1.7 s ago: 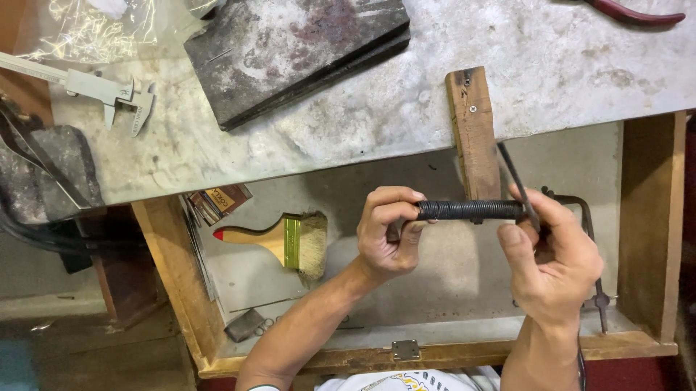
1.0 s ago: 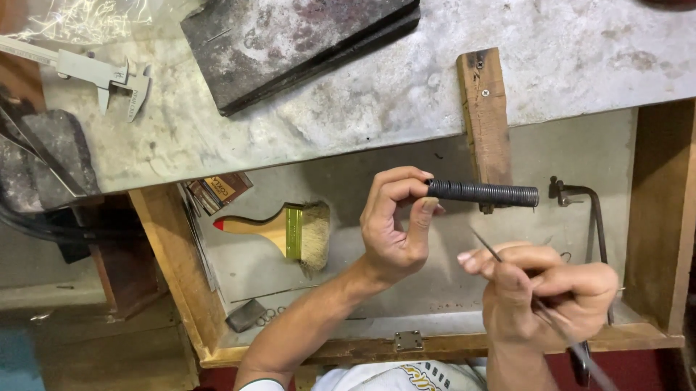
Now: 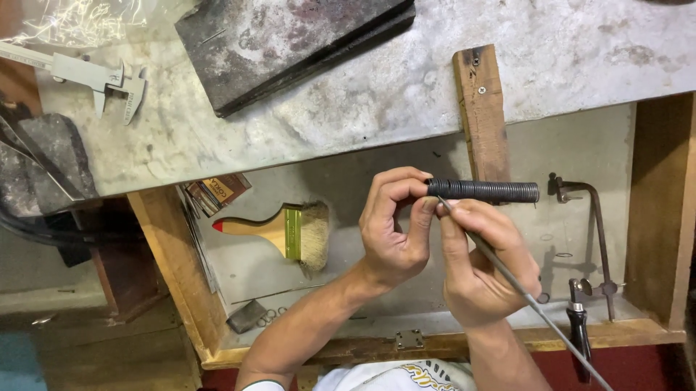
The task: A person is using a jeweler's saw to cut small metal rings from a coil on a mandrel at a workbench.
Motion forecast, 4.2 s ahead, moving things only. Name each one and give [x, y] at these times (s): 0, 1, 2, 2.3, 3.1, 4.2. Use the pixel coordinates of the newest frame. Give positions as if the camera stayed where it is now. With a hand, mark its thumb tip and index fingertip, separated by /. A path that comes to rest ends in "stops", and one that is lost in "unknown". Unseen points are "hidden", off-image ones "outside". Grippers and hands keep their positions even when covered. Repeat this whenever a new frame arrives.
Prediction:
black wire coil: [483, 191] [485, 192] [485, 193] [483, 194] [483, 197] [501, 354]
thin metal file: [520, 289] [527, 295] [530, 299] [533, 301] [602, 13] [655, 117]
left hand: [428, 200]/[426, 190] [430, 202]/[428, 192] [428, 203]/[426, 195] [427, 203]/[426, 193] [431, 199]/[430, 191] [461, 328]/[473, 314]
right hand: [448, 216]/[458, 211] [450, 217]/[464, 219] [449, 215]/[463, 217] [448, 216]/[463, 215] [598, 48]/[635, 59] [467, 323]/[493, 316]

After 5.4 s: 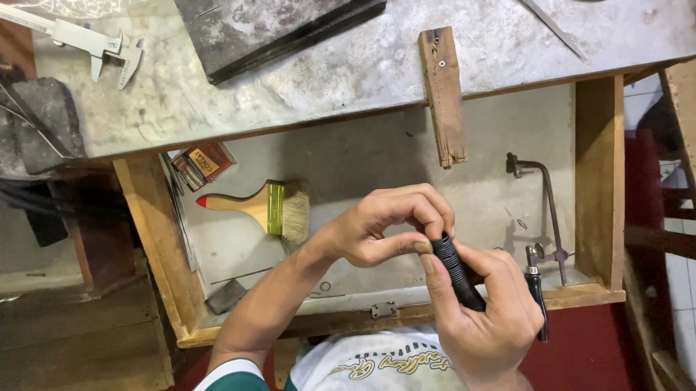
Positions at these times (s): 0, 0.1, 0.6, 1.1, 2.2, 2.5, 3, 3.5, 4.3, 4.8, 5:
black wire coil: [458, 273] [458, 273] [459, 248] [461, 250] [460, 241] [460, 241] [462, 230] [465, 221] [447, 192] [435, 160] [435, 153]
left hand: [426, 245]/[435, 241] [425, 245]/[434, 241] [436, 224]/[439, 225] [436, 224]/[441, 227] [438, 219]/[441, 222] [439, 218]/[439, 221] [401, 135]/[402, 126] [445, 196]/[443, 168] [434, 192]/[443, 187] [439, 185]/[430, 164] [442, 176]/[437, 150]
right hand: [429, 253]/[453, 248] [430, 254]/[454, 249] [439, 237]/[454, 233] [440, 238]/[456, 232] [442, 232]/[452, 228] [441, 231]/[453, 227] [450, 229]/[455, 213] [455, 215]/[475, 201] [450, 196]/[446, 182] [449, 190]/[456, 190] [452, 182]/[458, 183]

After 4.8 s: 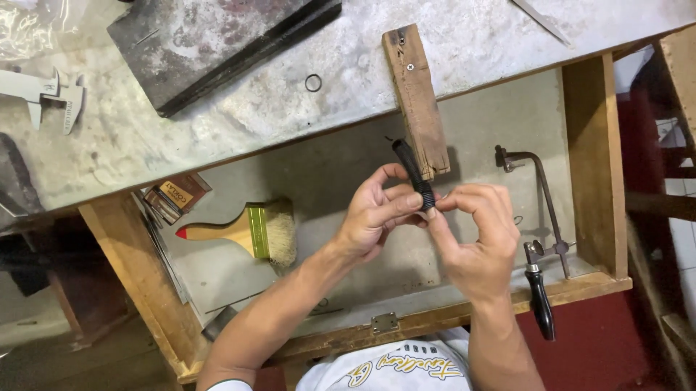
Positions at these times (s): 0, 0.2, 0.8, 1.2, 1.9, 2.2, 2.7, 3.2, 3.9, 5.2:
black wire coil: [413, 172] [413, 164] [403, 169] [401, 167] [394, 169] [395, 159] [401, 155] [395, 152] [401, 152] [403, 154]
left hand: [421, 198]/[411, 173] [423, 190]/[416, 158] [421, 185]/[422, 162] [418, 178]/[424, 164] [419, 167]/[430, 167] [419, 171]/[412, 155] [423, 186]/[413, 146] [422, 190]/[407, 151] [422, 185]/[417, 151] [420, 179]/[427, 153]
right hand: [431, 204]/[438, 205] [434, 195]/[440, 198] [435, 183]/[439, 190] [437, 180]/[441, 186] [435, 180]/[442, 185] [436, 176]/[442, 181] [437, 176]/[441, 183] [434, 184]/[444, 185] stops

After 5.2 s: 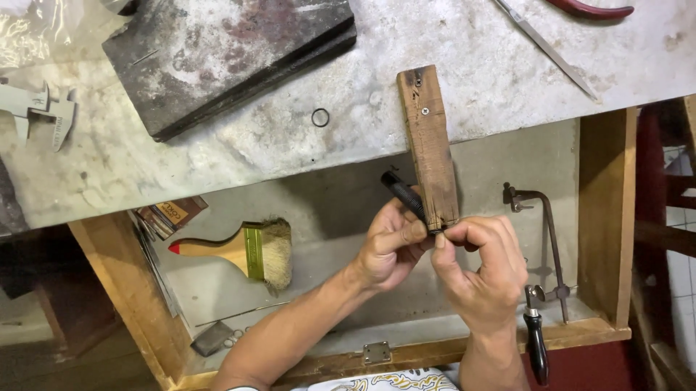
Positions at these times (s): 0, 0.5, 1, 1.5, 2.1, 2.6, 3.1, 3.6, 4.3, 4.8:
jeweler's saw with black handle: [545, 275] [545, 275] [545, 275] [544, 275] [524, 233] [456, 236] [450, 241] [460, 242] [479, 239] [481, 231]
left hand: [427, 227]/[435, 196] [425, 227]/[420, 195] [427, 237]/[421, 190] [426, 234]/[429, 184] [425, 236]/[432, 188] [428, 235]/[444, 211] [428, 235]/[439, 218] [425, 235]/[432, 210] [427, 235]/[430, 186] [424, 238]/[436, 192]
right hand: [441, 235]/[448, 239] [439, 237]/[450, 237] [438, 237]/[450, 235] [521, 332]/[546, 332] [487, 294]/[493, 256] [449, 287]/[455, 259] [447, 282]/[453, 256] [451, 281]/[454, 255] [456, 288]/[455, 256] [451, 295]/[444, 258]

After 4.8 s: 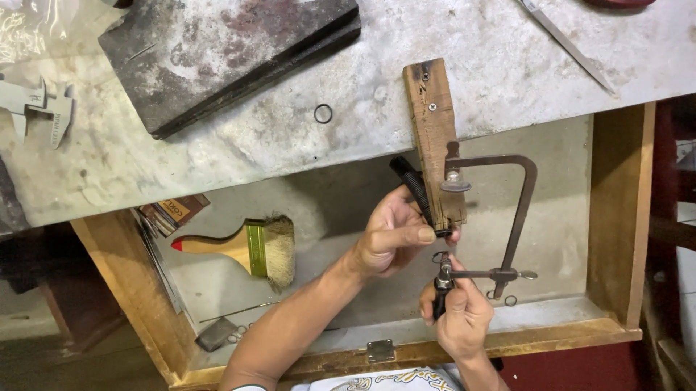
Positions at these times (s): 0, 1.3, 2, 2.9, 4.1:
jeweler's saw with black handle: [489, 229] [483, 244] [476, 244] [467, 249] [457, 259]
right hand: [458, 294]/[451, 256] [445, 295]/[455, 267] [444, 294]/[454, 267] [445, 302]/[458, 270] [439, 310]/[456, 279]

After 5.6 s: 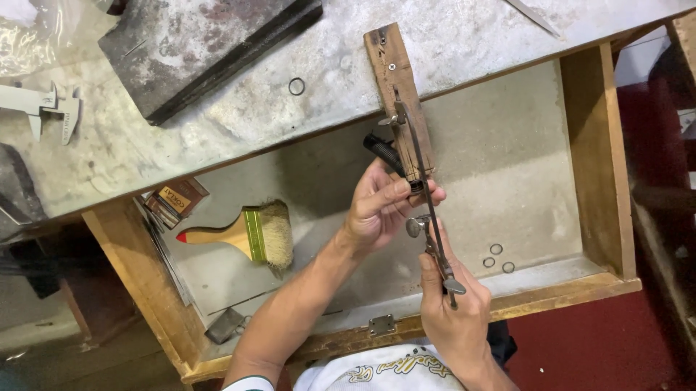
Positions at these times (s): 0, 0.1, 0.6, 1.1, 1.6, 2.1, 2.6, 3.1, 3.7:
jeweler's saw with black handle: [428, 205] [429, 204] [430, 206] [432, 219] [429, 205] [424, 189] [429, 217] [428, 202] [431, 219]
right hand: [423, 263]/[437, 225] [424, 262]/[435, 226] [426, 264]/[435, 229] [431, 278]/[441, 245] [426, 261]/[434, 228] [421, 250]/[435, 213] [428, 277]/[438, 242] [425, 262]/[434, 227] [428, 279]/[441, 244]

